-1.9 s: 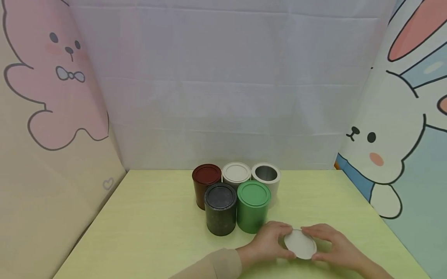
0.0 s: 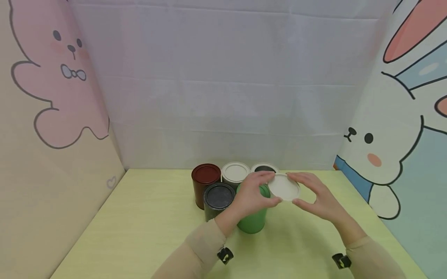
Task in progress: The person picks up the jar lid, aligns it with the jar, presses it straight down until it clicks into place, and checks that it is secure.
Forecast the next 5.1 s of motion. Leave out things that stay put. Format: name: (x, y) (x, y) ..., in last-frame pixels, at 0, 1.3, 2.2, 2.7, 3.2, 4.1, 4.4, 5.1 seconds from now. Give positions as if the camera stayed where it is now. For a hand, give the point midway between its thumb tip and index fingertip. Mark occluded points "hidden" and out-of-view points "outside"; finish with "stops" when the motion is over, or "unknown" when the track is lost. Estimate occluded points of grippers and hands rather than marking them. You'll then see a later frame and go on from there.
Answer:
white round jar lid: (284, 187) (271, 162) (266, 170) stops
left hand: (277, 186) (265, 161) (260, 176) (260, 175) (260, 172) (261, 175) (261, 176) (259, 169)
right hand: (289, 189) (276, 164) (271, 171) (271, 172) (271, 173) (271, 175) (271, 174) (269, 170)

